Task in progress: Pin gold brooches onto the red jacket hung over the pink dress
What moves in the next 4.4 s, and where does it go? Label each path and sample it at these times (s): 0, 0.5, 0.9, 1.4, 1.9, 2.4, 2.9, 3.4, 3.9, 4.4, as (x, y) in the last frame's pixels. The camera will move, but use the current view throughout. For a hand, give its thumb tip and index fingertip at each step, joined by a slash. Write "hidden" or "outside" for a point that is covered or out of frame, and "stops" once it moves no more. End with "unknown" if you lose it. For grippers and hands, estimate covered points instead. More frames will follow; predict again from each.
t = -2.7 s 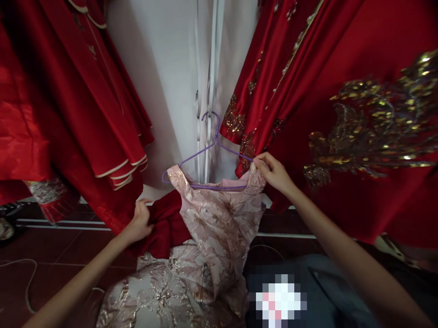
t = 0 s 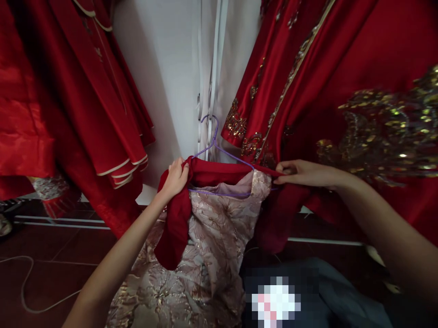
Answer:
red jacket: (202, 187) (214, 178) (217, 184) (217, 192) (217, 192) (217, 192) stops
left hand: (187, 165)/(187, 170) (198, 172)/(195, 170) (206, 193)/(208, 189) (214, 198)/(210, 190) (216, 199)/(219, 196) (211, 195)/(209, 192) (218, 199)/(217, 195) (216, 200)/(217, 196) (219, 199)/(219, 200) (218, 202)/(219, 203)
right hand: (273, 180)/(281, 178) (220, 184)/(226, 186) (229, 192)/(231, 190) (225, 195)/(224, 190) (223, 197)/(222, 190) (225, 198)/(223, 192) (224, 195)/(221, 190) (223, 194)/(221, 189) (224, 197)/(221, 189) (222, 198)/(220, 192)

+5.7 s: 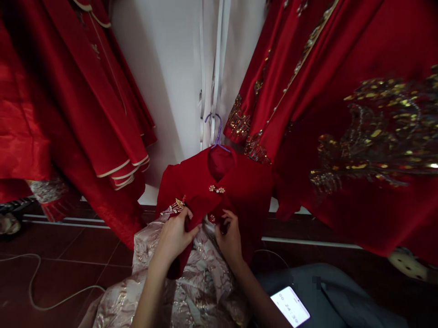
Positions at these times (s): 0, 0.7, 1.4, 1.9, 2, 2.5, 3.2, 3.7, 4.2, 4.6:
right hand: (220, 225)/(225, 212) (214, 230)/(220, 227) (198, 220)/(199, 210) (196, 202)/(197, 196) (195, 203)/(195, 196) (194, 205)/(193, 198) (194, 205)/(193, 199) (196, 204)/(193, 198) (206, 201)/(202, 197) (210, 232)/(212, 225)

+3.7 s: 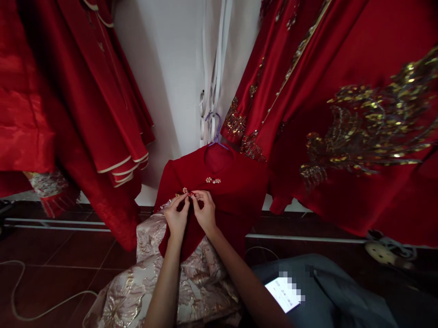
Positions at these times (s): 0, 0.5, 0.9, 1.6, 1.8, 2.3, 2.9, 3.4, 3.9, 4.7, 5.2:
left hand: (188, 200)/(188, 194) (187, 204)/(186, 200) (198, 221)/(199, 215) (198, 220)/(198, 217) (199, 220)/(199, 217) (200, 221)/(199, 216) (200, 222)/(199, 215) (201, 223)/(201, 218) (204, 221)/(202, 219) (190, 204)/(192, 201) (189, 196)/(189, 195)
right hand: (197, 197)/(194, 192) (206, 195)/(202, 191) (210, 225)/(211, 219) (203, 212)/(205, 208) (204, 211)/(204, 207) (206, 214)/(204, 211) (207, 217)/(204, 214) (220, 210)/(217, 208) (211, 219)/(208, 214) (215, 222)/(211, 219) (213, 224)/(209, 221)

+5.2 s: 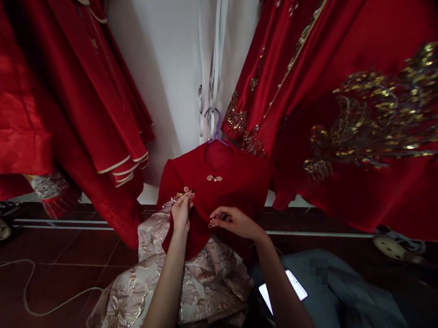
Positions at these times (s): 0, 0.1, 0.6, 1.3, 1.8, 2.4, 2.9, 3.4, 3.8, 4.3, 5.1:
red jacket: (214, 196) (214, 196) (216, 196) (222, 196) (193, 188) (166, 224) stops
pink brocade dress: (192, 282) (192, 282) (192, 282) (192, 282) (192, 282) (205, 249) (206, 247) (206, 257) (206, 256) (209, 253) (210, 251)
left hand: (189, 194)/(190, 193) (190, 194)/(191, 192) (219, 181)/(218, 178) (214, 173)/(214, 170) (162, 161)/(165, 157) (158, 175)/(158, 174) (166, 173)/(167, 174) (210, 187)/(211, 187) (210, 196)/(212, 198) (223, 195)/(225, 196) (173, 178)/(174, 177)
right hand: (215, 223)/(211, 219) (215, 223)/(211, 220) (225, 233)/(221, 231) (224, 167)/(225, 159) (233, 165)/(250, 162) (262, 168)/(255, 168) (274, 167)/(270, 164) (269, 182)/(265, 181) (295, 170)/(292, 169) (263, 155)/(258, 155) (262, 153)/(260, 155)

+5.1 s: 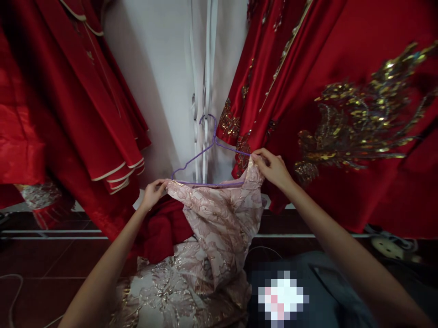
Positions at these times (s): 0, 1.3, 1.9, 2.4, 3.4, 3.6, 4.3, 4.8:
red jacket: (161, 230) (162, 210) (170, 208) (173, 211) (195, 182) (200, 186) (211, 188) (208, 191)
pink brocade dress: (205, 257) (204, 261) (195, 282) stops
left hand: (168, 183)/(169, 183) (184, 145)/(183, 152) (183, 160)/(181, 165) (182, 164)/(181, 166) (188, 173)/(187, 174) (192, 177)/(191, 177) (202, 192)/(202, 187) (203, 197)/(200, 192)
right hand: (254, 157)/(252, 160) (247, 167)/(247, 171) (209, 179)/(211, 183) (208, 181)/(205, 175) (270, 172)/(271, 165) (247, 178)/(254, 175) (212, 189)/(214, 187) (209, 196)/(211, 190)

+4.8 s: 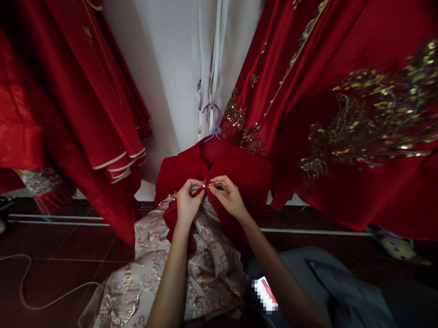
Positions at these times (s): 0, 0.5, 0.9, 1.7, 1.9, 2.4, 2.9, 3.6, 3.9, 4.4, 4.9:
red jacket: (212, 184) (212, 185) (212, 185) (212, 184) (213, 184) (212, 191) (212, 194) stops
left hand: (205, 190)/(202, 185) (207, 194)/(209, 187) (210, 191)/(210, 187) (209, 202)/(212, 188) (191, 207)/(192, 188) (219, 224)/(220, 221) (204, 210)/(206, 208) (186, 201)/(187, 194) (188, 199)/(189, 195) (188, 202)/(188, 197) (193, 220)/(192, 215)
right hand: (212, 189)/(213, 184) (213, 188)/(211, 183) (213, 188)/(212, 180) (216, 191)/(219, 179) (226, 200)/(229, 192) (238, 209)/(236, 194) (219, 197)/(222, 188) (192, 199)/(194, 188) (194, 196)/(194, 186) (195, 198)/(193, 186) (216, 224)/(216, 217)

